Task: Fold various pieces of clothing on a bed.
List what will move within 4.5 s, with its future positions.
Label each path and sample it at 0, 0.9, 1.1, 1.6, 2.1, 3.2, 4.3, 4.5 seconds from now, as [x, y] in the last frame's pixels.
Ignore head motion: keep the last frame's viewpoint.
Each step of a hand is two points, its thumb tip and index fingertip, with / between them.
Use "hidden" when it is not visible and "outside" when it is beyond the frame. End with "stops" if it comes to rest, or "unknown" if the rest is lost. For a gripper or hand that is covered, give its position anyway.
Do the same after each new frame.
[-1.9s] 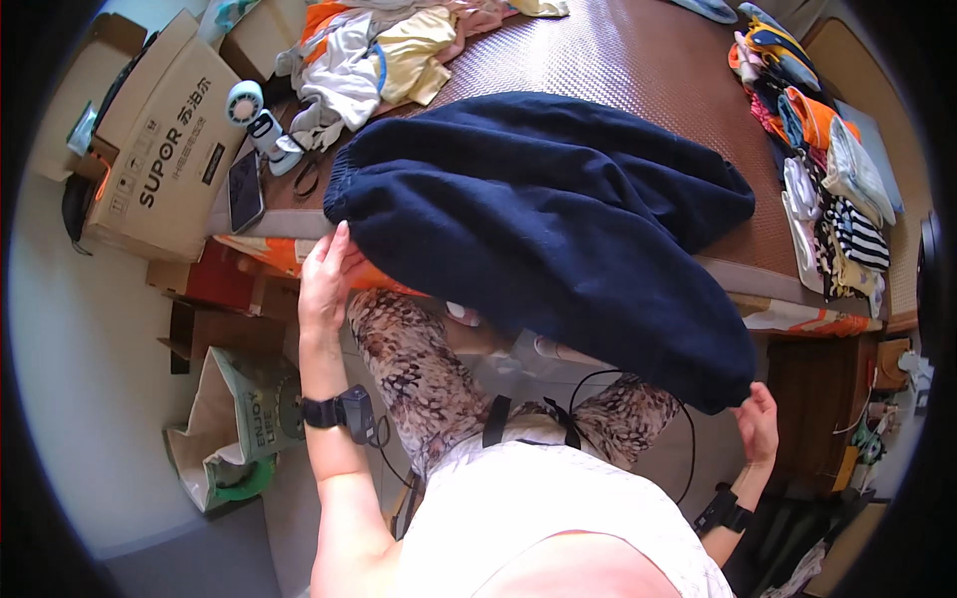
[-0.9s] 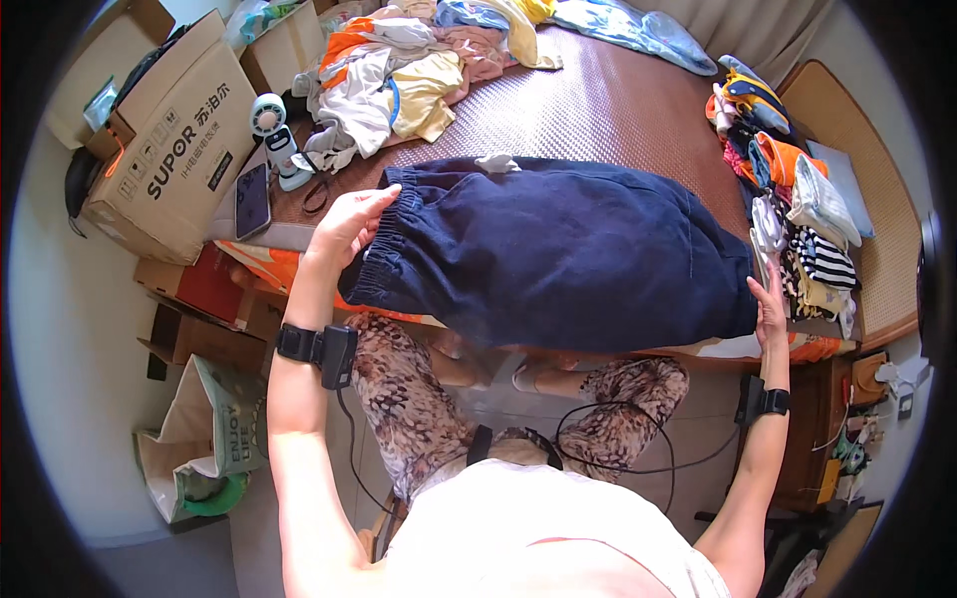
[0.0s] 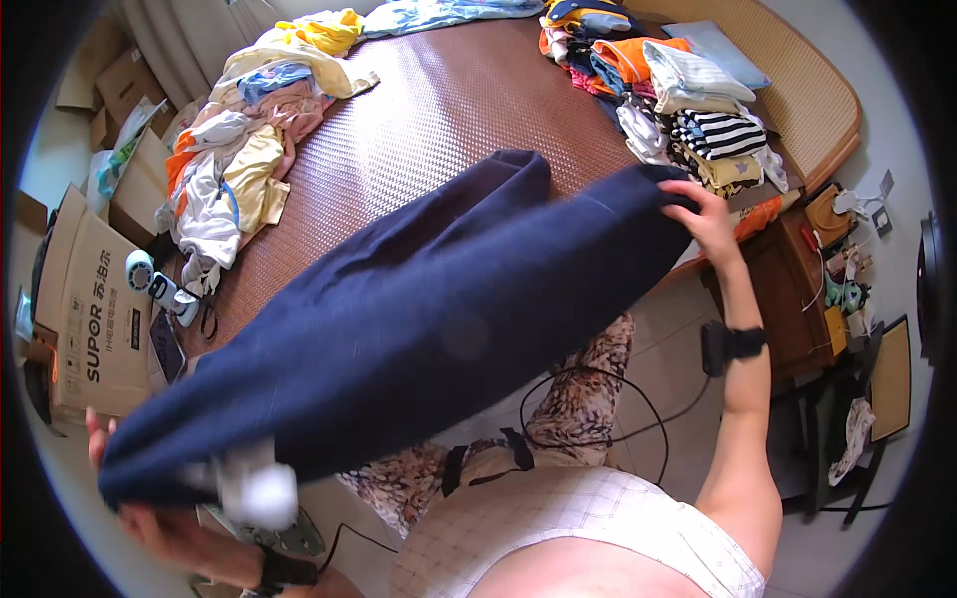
navy blue pants: [419, 329] [410, 249] [393, 255] [409, 266] [403, 265] [453, 258] [420, 284] [413, 287]
left hand: [117, 505]/[96, 433] [281, 264]/[265, 248] [284, 303]/[267, 282] [277, 294]/[267, 275] [268, 290]/[257, 270] [267, 292]/[258, 276] [233, 340]/[212, 315] [270, 387]/[260, 340]
right hand: [670, 211]/[664, 190] [574, 131]/[584, 150] [529, 239]/[540, 257] [629, 260]/[608, 285] [629, 322]/[619, 326] [700, 215]/[690, 199] [759, 308]/[768, 286] [783, 331]/[798, 300]

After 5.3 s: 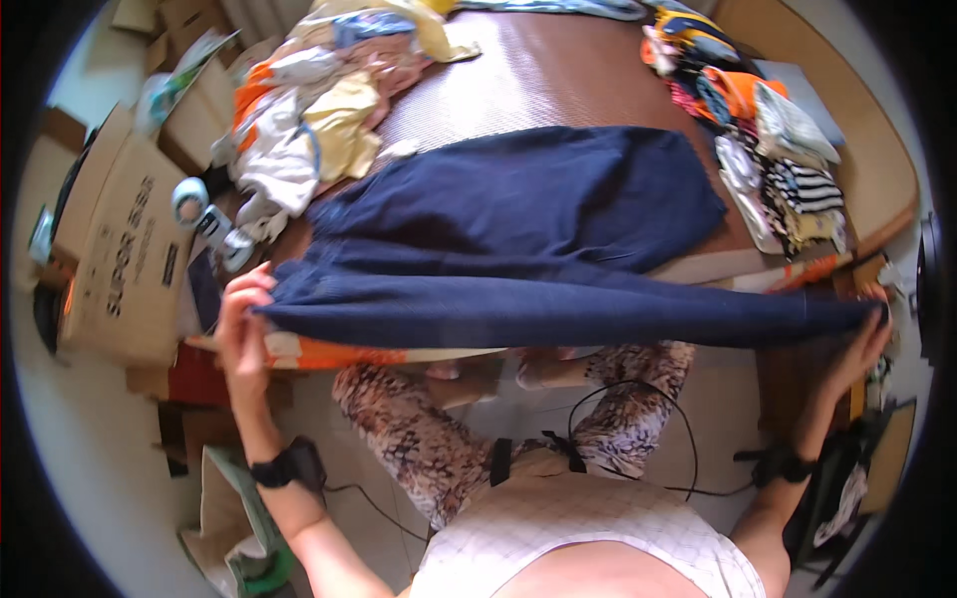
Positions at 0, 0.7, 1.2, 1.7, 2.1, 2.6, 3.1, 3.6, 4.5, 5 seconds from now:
navy blue pants: [516, 247] [496, 229] [517, 251] [517, 273] [542, 275] [556, 253] [529, 114] [518, 231] [525, 234] [525, 234]
left hand: [271, 312]/[269, 296] [311, 239]/[293, 251] [285, 300]/[266, 296] [306, 255]/[296, 269] [241, 297]/[239, 288] [215, 240]/[209, 207] [252, 236]/[249, 220] [299, 325]/[309, 303] [461, 209]/[442, 181] [448, 214]/[430, 184]
right hand: [874, 310]/[875, 290] [637, 130]/[654, 126] [721, 172]/[723, 152] [687, 208]/[681, 202] [755, 211]/[752, 211] [777, 157]/[774, 140] [750, 160]/[747, 137] [729, 266]/[713, 245] [670, 193]/[689, 174] [535, 189]/[538, 153]

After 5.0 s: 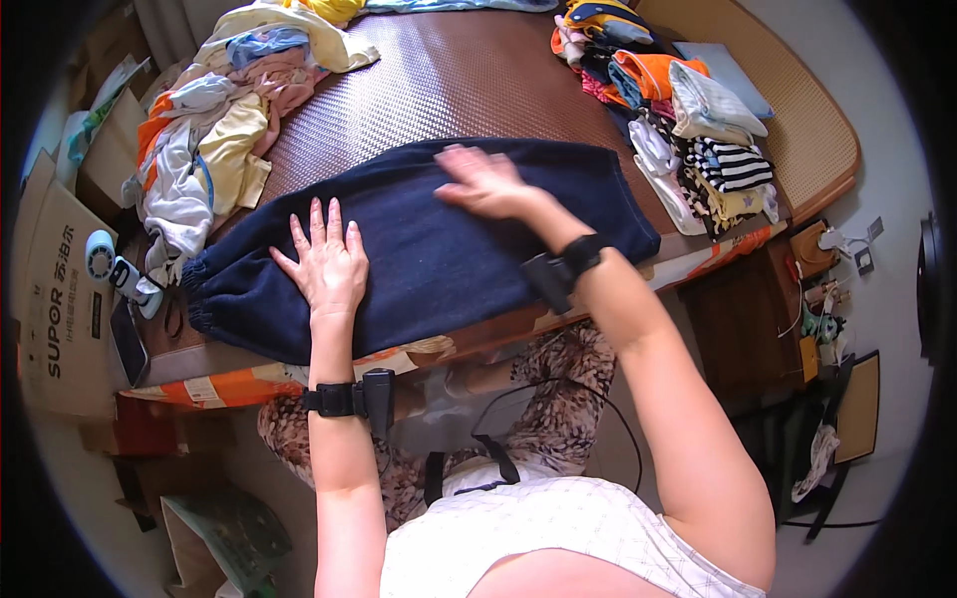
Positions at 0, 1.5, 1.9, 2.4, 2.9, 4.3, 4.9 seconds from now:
navy blue pants: [426, 244] [432, 241] [428, 247] [469, 236] [441, 236] [388, 221] [354, 224]
left hand: [350, 230]/[330, 201] [223, 294]/[198, 306] [258, 278]/[224, 248] [351, 300]/[363, 219] [371, 288]/[369, 214] [423, 249]/[407, 208] [390, 357]/[383, 324]
right hand: [439, 194]/[443, 156] [579, 222]/[600, 195] [583, 224]/[603, 196] [627, 233]/[656, 223] [535, 225]/[535, 189] [438, 223]/[450, 196] [333, 314]/[327, 258]

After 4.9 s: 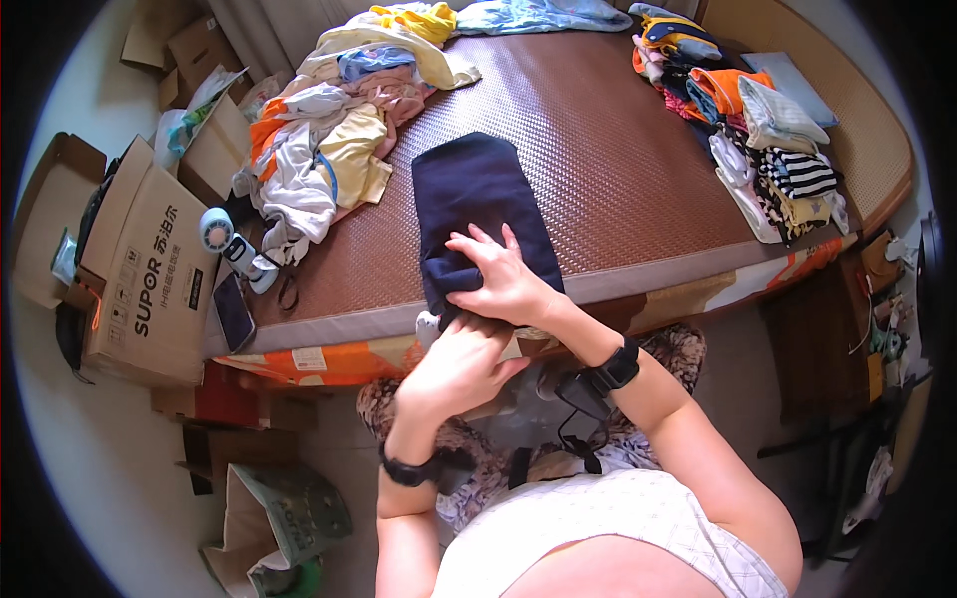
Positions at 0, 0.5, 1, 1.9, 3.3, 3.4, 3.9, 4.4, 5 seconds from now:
navy blue pants: [481, 217] [511, 220] [567, 208] [588, 129] [614, 62] stops
yellow dinosaur print shirt: [354, 154] [354, 154] [354, 154] [354, 154] [354, 154] [354, 154] [354, 154] [352, 147] [518, 233]
left hand: [500, 341]/[494, 311] [513, 277]/[501, 263] [449, 195]/[441, 204] [443, 227]/[434, 219] [462, 249]/[464, 245] [459, 250]/[461, 248] [469, 230]/[472, 232] [459, 219]/[467, 218] [474, 221]/[450, 208]
right hand: [449, 301]/[445, 252] [549, 228]/[534, 209] [634, 234]/[611, 220] [645, 108]/[644, 117] [644, 104]/[613, 81] [637, 107]/[606, 81] [525, 136]/[523, 119] [384, 100]/[377, 95] [613, 290]/[608, 288]

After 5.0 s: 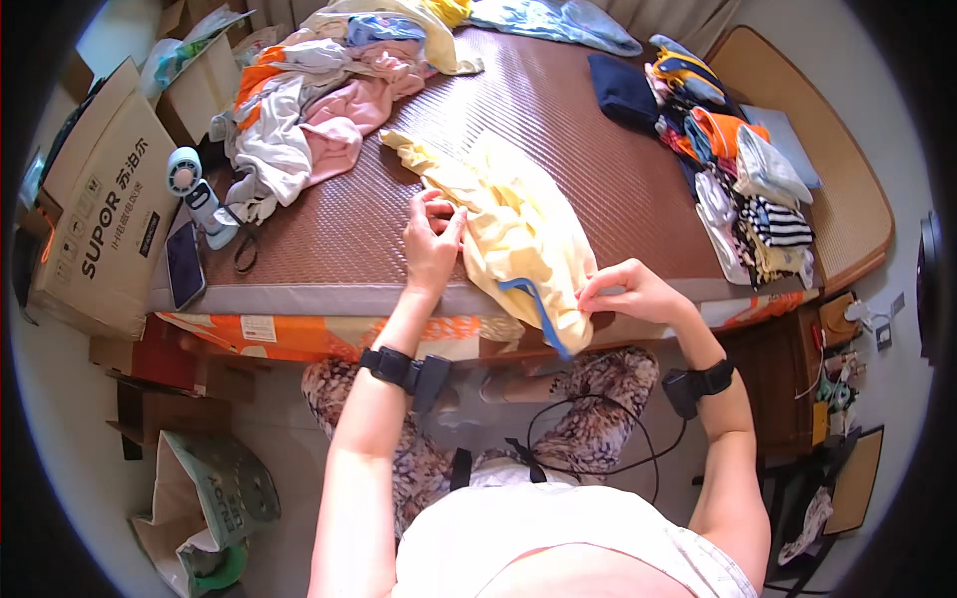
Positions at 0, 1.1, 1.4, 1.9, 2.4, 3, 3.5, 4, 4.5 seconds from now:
yellow dinosaur print shirt: [508, 232] [462, 261] [469, 256] [451, 274] [475, 322] [471, 288] [430, 208] [501, 285] [502, 281]
left hand: [463, 211]/[440, 193] [327, 230]/[318, 225] [485, 264]/[489, 279] [421, 277]/[440, 278] [445, 204]/[481, 210] [434, 228]/[442, 223] [393, 195]/[368, 189] [455, 276]/[451, 254] [450, 280]/[456, 250]
right hand: [591, 306]/[585, 303] [612, 259]/[607, 262] [546, 257]/[549, 254] [530, 274]/[539, 268] [533, 299]/[548, 248] [510, 263]/[507, 249] [496, 251]/[507, 204] [546, 267]/[531, 245] [559, 249]/[531, 227]

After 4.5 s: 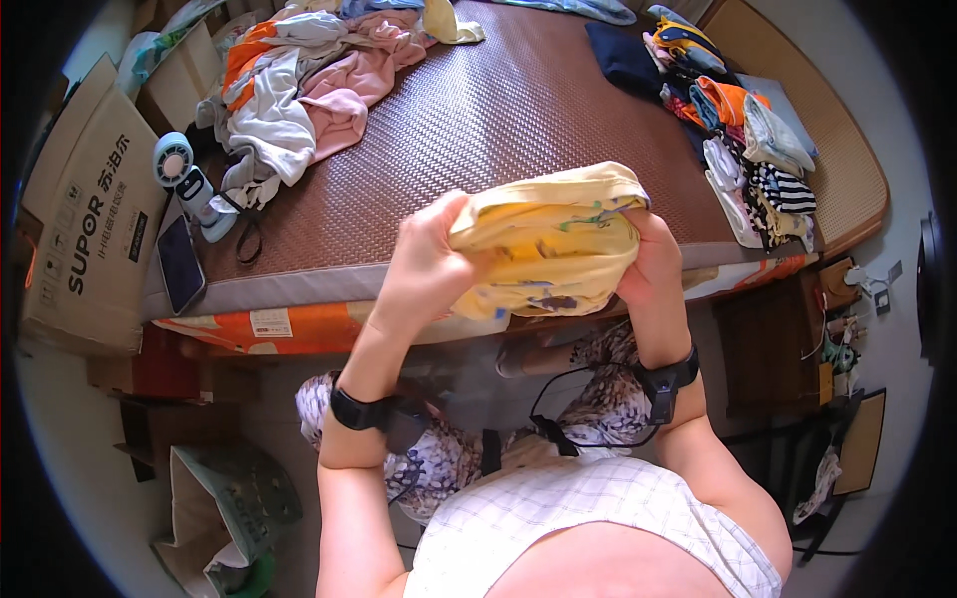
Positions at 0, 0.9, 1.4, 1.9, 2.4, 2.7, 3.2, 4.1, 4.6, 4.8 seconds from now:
yellow dinosaur print shirt: [546, 244] [572, 239] [571, 245] [588, 248] [544, 257] [552, 239] [549, 252] [542, 229] [530, 253] [515, 272]
left hand: [492, 244]/[496, 212] [562, 265]/[567, 231] [596, 309]/[594, 281] [572, 290]/[580, 272] [526, 205]/[563, 199] [509, 201]/[524, 187] [509, 207]/[468, 150] [461, 168]/[498, 164] [477, 246]/[477, 184] [464, 205]/[474, 183]
right hand: [606, 208]/[573, 187] [584, 221]/[594, 196] [588, 226]/[586, 203] [589, 222]/[602, 199] [624, 208]/[625, 189] [739, 175]/[728, 156] [618, 211]/[637, 162] [581, 201]/[595, 146] [593, 159]/[580, 164] [511, 250]/[513, 219]

